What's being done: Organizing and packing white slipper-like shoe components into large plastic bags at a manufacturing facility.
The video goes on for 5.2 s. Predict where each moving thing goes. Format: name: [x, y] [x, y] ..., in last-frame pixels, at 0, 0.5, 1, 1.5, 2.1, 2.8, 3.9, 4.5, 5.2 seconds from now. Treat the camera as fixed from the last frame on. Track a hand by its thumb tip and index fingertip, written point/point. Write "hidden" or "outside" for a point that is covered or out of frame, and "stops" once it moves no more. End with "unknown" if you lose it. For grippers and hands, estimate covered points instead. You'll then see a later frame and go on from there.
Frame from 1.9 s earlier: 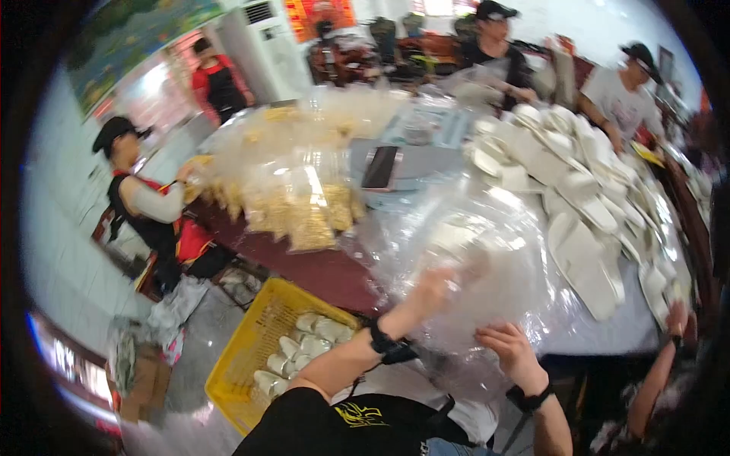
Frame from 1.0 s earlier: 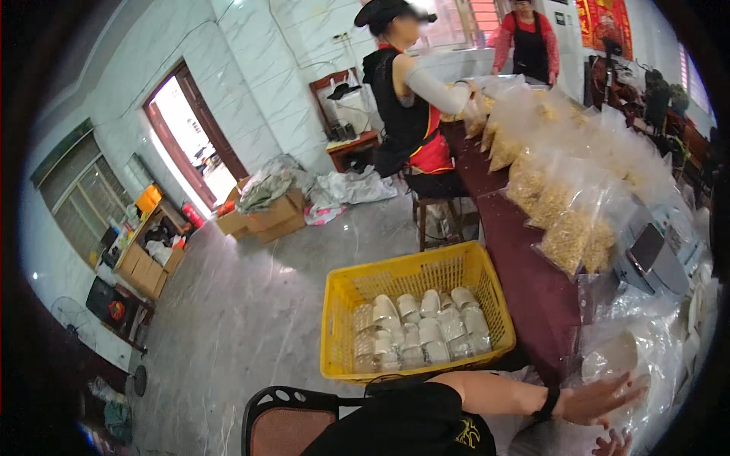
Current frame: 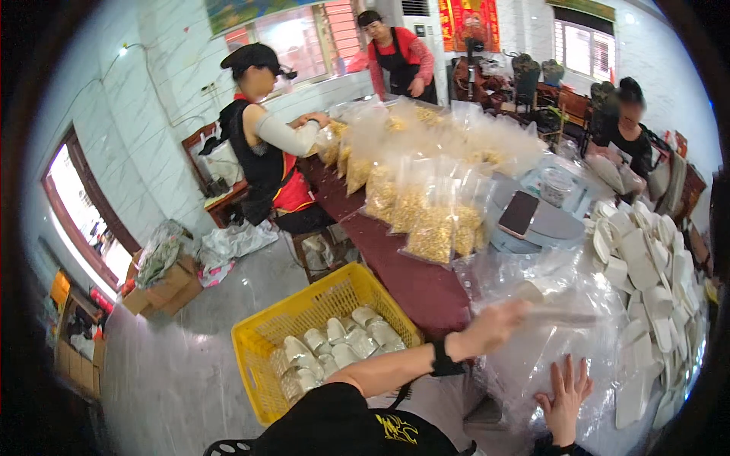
bagged pair of white slippers: [550, 310] [410, 294] [334, 324] [314, 344] [293, 347] [313, 353] hidden hidden hidden
left hand: [520, 325]/[531, 307] [363, 277]/[373, 270] [310, 310]/[314, 306] [287, 331]/[285, 329] [276, 339]/[274, 341] [373, 360]/[376, 344] [396, 315]/[399, 316] [513, 387]/[546, 365] [524, 371]/[538, 351]
right hand: [534, 397]/[556, 369] [537, 396]/[559, 369] [540, 394]/[562, 370] [546, 395]/[566, 369] [558, 396]/[575, 370] [574, 400]/[588, 375] [550, 394]/[566, 372] [541, 384]/[558, 358] [648, 345]/[658, 331]

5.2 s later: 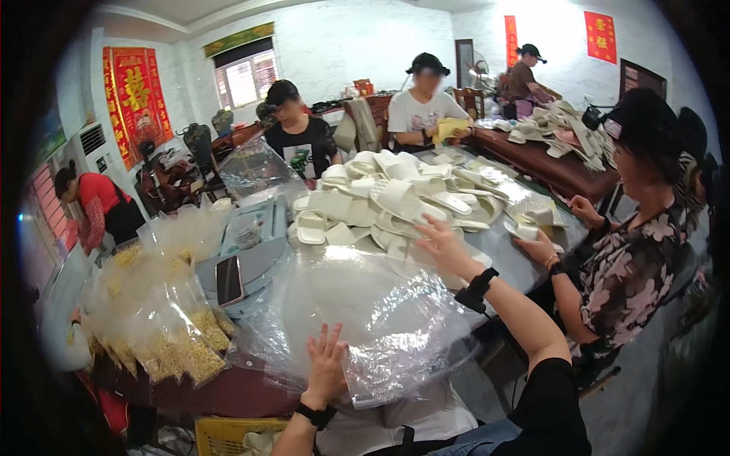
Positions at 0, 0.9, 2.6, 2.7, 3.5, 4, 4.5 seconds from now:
pair of white slippers: hidden [452, 209] [409, 316] [411, 316] [450, 293] [421, 356] [390, 384]
single clear plastic bag: [371, 319] [371, 319] [371, 319] [371, 319] [371, 319] [371, 319] [347, 323]
left hand: [358, 364]/[346, 345] [359, 365]/[344, 350] [355, 374]/[355, 352] [354, 375]/[354, 354] [369, 402]/[348, 358] [360, 377]/[354, 344] [337, 350]/[337, 341]
right hand: [418, 243]/[415, 226] [425, 222]/[440, 202] [431, 342]/[418, 326] [431, 341]/[418, 327] [456, 316]/[449, 293] [444, 378]/[428, 361] [426, 400]/[402, 384]

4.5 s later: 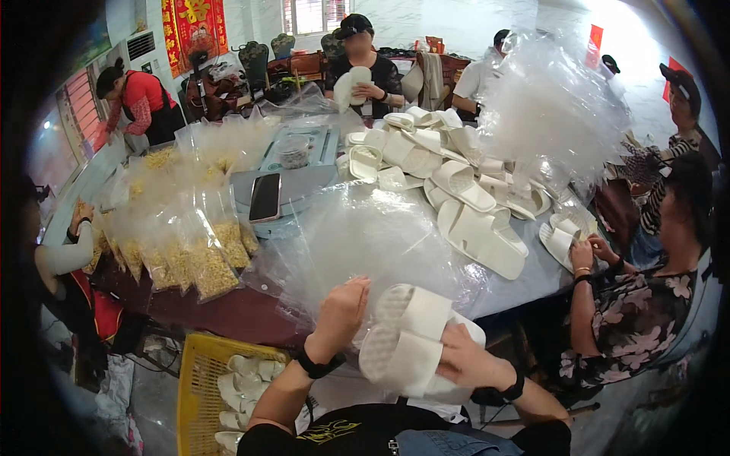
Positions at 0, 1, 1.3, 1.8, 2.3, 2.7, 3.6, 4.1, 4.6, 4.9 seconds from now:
pair of white slippers: [416, 342] [399, 250] stops
single clear plastic bag: [382, 268] [403, 266] [405, 265] [409, 266] [400, 262] stops
stack of clear plastic bags: [550, 114] [550, 114] [550, 114] [550, 114] [559, 171] [557, 183] [525, 211] [507, 211] [531, 218] [542, 219]
left hand: [366, 293]/[368, 283] [394, 325]/[403, 302] [360, 315]/[369, 298] [358, 310]/[366, 297] [346, 302]/[353, 296] [335, 305]/[341, 302] [335, 311]/[340, 307] [378, 325]/[391, 304] [391, 325]/[405, 304] [400, 322]/[413, 304]
right hand: [436, 367]/[421, 345] [392, 257]/[388, 246] [480, 307]/[466, 287] [602, 198]/[597, 189] [568, 205]/[584, 212] [566, 204]/[570, 229] [537, 243]/[550, 242] [556, 251]/[564, 259] [552, 253]/[554, 261] [571, 271]/[566, 267]

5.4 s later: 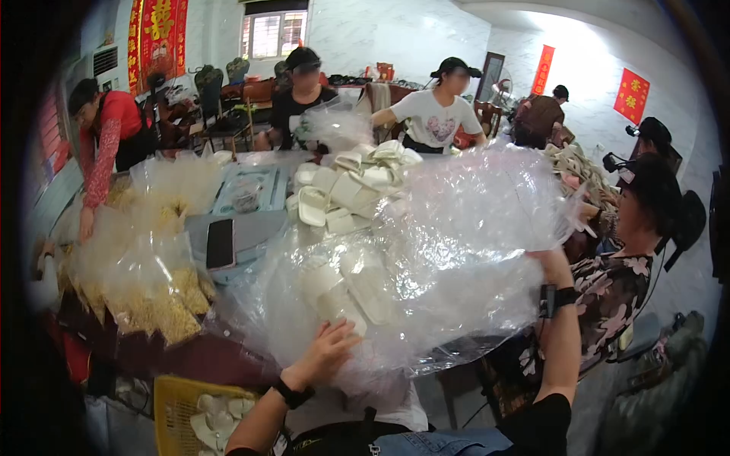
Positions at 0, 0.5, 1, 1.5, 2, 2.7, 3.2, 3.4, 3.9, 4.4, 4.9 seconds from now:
stack of clear plastic bags: [479, 234] [453, 196] [371, 269] [355, 301] [345, 307] [343, 318] [341, 317] [339, 317] [331, 293] [266, 306] [303, 317]
left hand: [350, 356]/[359, 340] [357, 335]/[349, 298] [257, 352]/[227, 296] [315, 369]/[299, 301] [327, 337]/[310, 302] [309, 325]/[300, 292] [360, 351]/[361, 320] [364, 357]/[361, 328] [355, 358]/[345, 337] [304, 389]/[303, 363] [345, 382]/[316, 340]
right hand: [529, 251]/[527, 241] [521, 228]/[521, 208] [479, 280]/[471, 270] [410, 303]/[406, 300] [407, 304]/[403, 286] [405, 300]/[403, 298] [427, 294]/[409, 296] [398, 330]/[389, 309] [388, 325]/[383, 305] [320, 373]/[322, 314] [357, 332]/[346, 308]

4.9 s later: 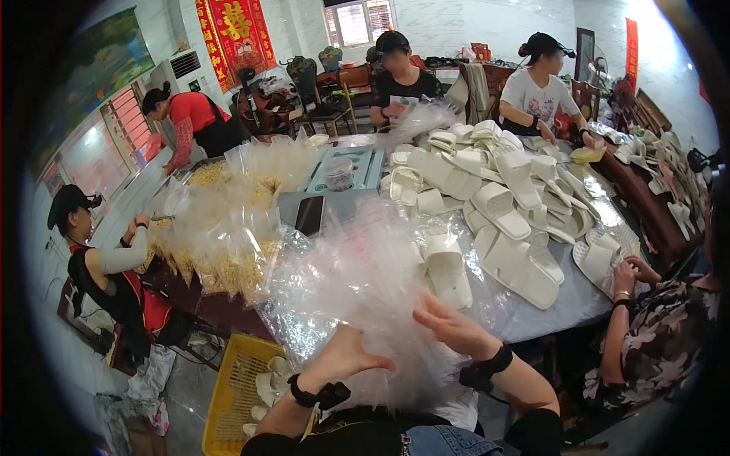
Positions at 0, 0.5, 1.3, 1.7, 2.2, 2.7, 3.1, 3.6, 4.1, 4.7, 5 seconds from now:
stack of clear plastic bags: [371, 296] [377, 295] [369, 301] [388, 297] [334, 279] [376, 297] [417, 262] [494, 175] [491, 179] [487, 171] [473, 169]
smaller bunch of clear plastic bags: hidden hidden hidden hidden hidden hidden [302, 316] [300, 316] [353, 286] [347, 272] [341, 279]
left hand: [393, 365]/[377, 320] [403, 380]/[377, 318] [367, 339]/[360, 316] [369, 344]/[366, 325] [384, 346]/[376, 327] [356, 338]/[355, 327] [314, 352]/[324, 349] [305, 351]/[310, 344] [383, 314]/[384, 314] [372, 322]/[376, 316] [364, 330]/[366, 326]
right hand: [415, 317]/[412, 292] [411, 326]/[413, 296] [413, 324]/[407, 309] [422, 315]/[416, 302] [380, 335]/[368, 310] [410, 326]/[408, 307] [477, 277]/[466, 272] [523, 217]/[522, 206] [517, 228]/[518, 221] [503, 213]/[502, 207] [497, 216]/[496, 210]

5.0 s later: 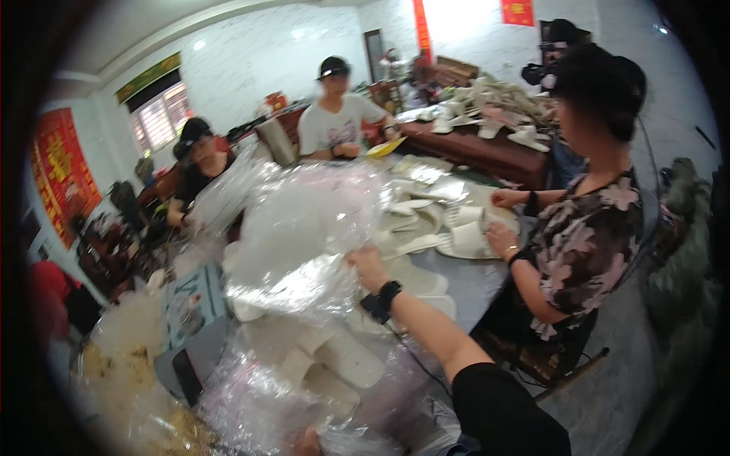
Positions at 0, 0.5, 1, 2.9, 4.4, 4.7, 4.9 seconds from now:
stack of clear plastic bags: [306, 237] [320, 236] [322, 235] [402, 221] [497, 383] [514, 375] [519, 380]
smaller bunch of clear plastic bags: [260, 405] [278, 407] [280, 410] [271, 371] [243, 350] [241, 340] [287, 374]
left hand: [314, 434]/[313, 429] [331, 428]/[332, 425] [331, 423]/[331, 418] [318, 385]/[315, 383] [276, 389]/[270, 392] [288, 381]/[278, 386] [322, 369]/[320, 368]
right hand: [353, 266]/[349, 261] [366, 256]/[365, 255] [365, 251]/[366, 249] [453, 244]/[447, 239] [539, 367]/[531, 359] [555, 358]/[542, 348] [568, 357]/[556, 347]

